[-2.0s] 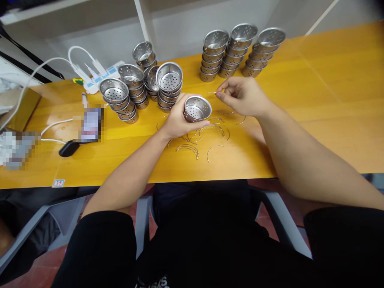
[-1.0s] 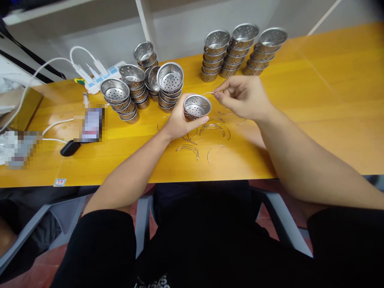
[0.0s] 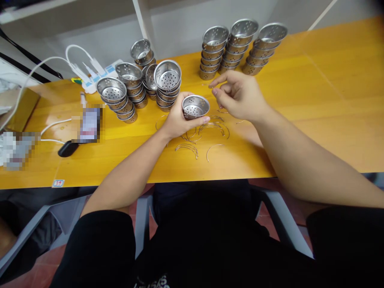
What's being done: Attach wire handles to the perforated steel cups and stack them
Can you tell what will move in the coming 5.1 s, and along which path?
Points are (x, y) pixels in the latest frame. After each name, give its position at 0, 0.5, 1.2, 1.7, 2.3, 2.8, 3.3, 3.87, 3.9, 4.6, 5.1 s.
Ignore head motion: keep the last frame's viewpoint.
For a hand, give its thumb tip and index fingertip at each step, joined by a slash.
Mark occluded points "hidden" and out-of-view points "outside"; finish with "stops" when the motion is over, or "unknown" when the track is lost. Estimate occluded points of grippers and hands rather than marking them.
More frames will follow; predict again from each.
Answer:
perforated steel cup: (196, 107) (197, 109) (197, 110) (195, 111) (195, 111) (195, 109) (194, 107) (196, 107) (196, 107) (197, 107) (215, 86)
curved wire handle: (213, 89) (206, 98) (201, 103) (200, 107) (196, 110) (196, 108) hidden hidden hidden hidden hidden
left hand: (207, 124)/(196, 97) (206, 126)/(197, 100) (210, 127)/(198, 102) (206, 128)/(199, 104) (206, 125)/(199, 103) (208, 123)/(198, 101) (204, 121)/(195, 97) (208, 119)/(197, 95) (209, 119)/(197, 94) (209, 123)/(196, 94) (205, 122)/(205, 109)
right hand: (202, 96)/(212, 92) (197, 105)/(208, 103) (193, 108)/(199, 105) (201, 114)/(208, 107) (197, 119)/(207, 110) (200, 111)/(203, 105) (201, 112)/(198, 114) (196, 126)/(193, 112) (195, 127)/(194, 111) (195, 126)/(191, 94) (206, 96)/(216, 73)

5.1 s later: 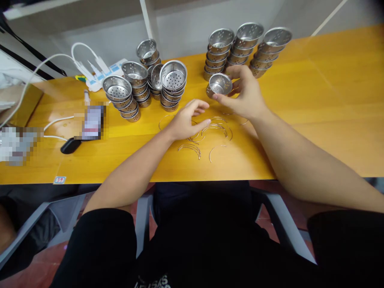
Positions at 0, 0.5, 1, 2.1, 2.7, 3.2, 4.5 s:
perforated steel cup: (219, 86) (197, 99) (190, 96) (189, 93) (190, 93) hidden hidden
perforated steel cup: (173, 76) (173, 76) (173, 76) (164, 95) (168, 98) (167, 98) (172, 97)
stack of perforated steel cups: (170, 97) (170, 97) (170, 97) (154, 100) (155, 100) (154, 100) (157, 101)
left hand: (208, 123)/(208, 109) (209, 129)/(210, 127) (204, 123)/(204, 122) (191, 114)/(186, 106) (195, 116)/(190, 108) (196, 116)/(196, 108) (196, 123)/(192, 114)
right hand: (210, 97)/(220, 74) (191, 112)/(195, 88) (187, 112)/(187, 89) (189, 106)/(192, 87) (189, 102)/(190, 83) (164, 99)/(165, 83) (164, 96)/(173, 95)

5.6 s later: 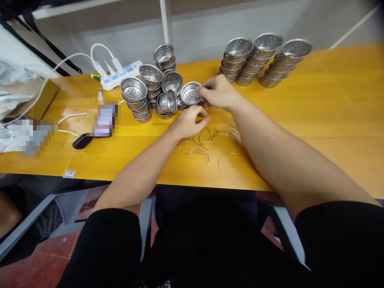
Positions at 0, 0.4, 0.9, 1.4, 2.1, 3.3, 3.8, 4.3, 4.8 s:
perforated steel cup: hidden (205, 99) (205, 99) (210, 96) (207, 94) (183, 93) stops
perforated steel cup: (164, 54) (164, 54) (164, 54) (164, 54) (164, 54) (164, 54) (164, 54) (174, 58) (185, 44)
left hand: (204, 119)/(206, 116) (206, 119)/(208, 116) (203, 115)/(205, 113) (203, 117)/(205, 115) (206, 119)/(211, 109) (216, 134)/(217, 134) stops
right hand: (192, 91)/(199, 98) (190, 91)/(196, 90) (202, 89)/(202, 93) (213, 100)/(211, 99) (206, 104)/(210, 103) (185, 100)/(174, 96) (191, 71)/(185, 56) (180, 66)/(180, 67) (187, 60)/(186, 62)

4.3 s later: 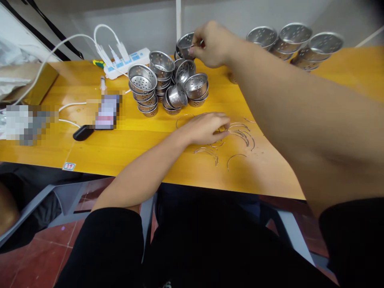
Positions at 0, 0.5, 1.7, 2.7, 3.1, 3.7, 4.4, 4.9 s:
stack of perforated steel cups: (183, 55) (183, 55) (193, 52) (295, 79) (320, 76) (325, 79) stops
perforated steel cup: (187, 45) (201, 29) (196, 37) (325, 55) (363, 49) (294, 69) (224, 108) (223, 106)
left hand: (225, 132)/(225, 132) (224, 132)/(224, 131) (223, 133)/(223, 133) (223, 131)/(222, 131) (223, 130)/(222, 130) (224, 125)/(230, 90) (226, 123)/(221, 97) (229, 120)/(219, 96)
right hand: (191, 55)/(191, 56) (200, 48)/(199, 51) (187, 62)/(192, 39) (291, 79)/(297, 57) (305, 73)/(379, 27) (258, 93)/(292, 43) (239, 133)/(238, 129) (234, 130)/(237, 129)

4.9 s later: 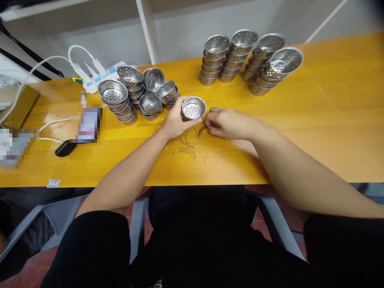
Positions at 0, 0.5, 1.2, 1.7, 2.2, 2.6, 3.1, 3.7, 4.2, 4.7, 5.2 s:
perforated steel cup: (193, 109) (193, 108) (194, 105) (195, 109) (199, 114) (200, 114) (196, 113) (197, 113) (197, 113) (193, 108) (195, 109)
curved wire handle: (203, 129) (203, 128) (213, 92) (208, 96) (208, 105) (200, 110) (198, 111) (198, 111) (197, 111) (192, 109) hidden
left hand: (202, 121)/(192, 100) (202, 120)/(193, 97) (198, 119)/(191, 98) (199, 122)/(196, 100) (206, 129)/(199, 105) (212, 131)/(202, 105) (206, 126)/(201, 108) (209, 126)/(201, 110) (208, 125)/(201, 109) (204, 120)/(195, 98) (204, 123)/(196, 99)
right hand: (209, 129)/(212, 128) (204, 130)/(210, 128) (207, 96)/(213, 98) (205, 100)/(209, 101) (203, 108)/(203, 110) (198, 109)/(201, 110) (202, 117)/(209, 114) (201, 114)/(210, 112) (201, 115)/(209, 113) (202, 110)/(205, 102) (199, 124)/(191, 115)

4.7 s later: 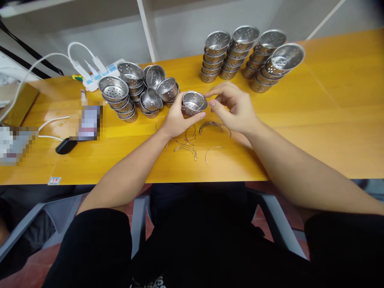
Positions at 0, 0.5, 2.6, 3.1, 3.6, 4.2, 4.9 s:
perforated steel cup: (194, 104) (195, 106) (194, 95) (194, 95) (194, 95) hidden hidden
perforated steel cup: (287, 58) (287, 58) (287, 57) (256, 71) (210, 93) (227, 91) (226, 90)
perforated steel cup: hidden hidden (278, 68) (238, 88) (198, 108) (197, 103) (196, 102)
left hand: (205, 117)/(195, 96) (204, 120)/(197, 96) (202, 122)/(204, 117) (202, 121)/(204, 108) (208, 122)/(202, 98) (203, 117)/(196, 90) (204, 118)/(196, 90)
right hand: (203, 106)/(205, 99) (200, 121)/(192, 112) (269, 73)/(313, 37) unknown

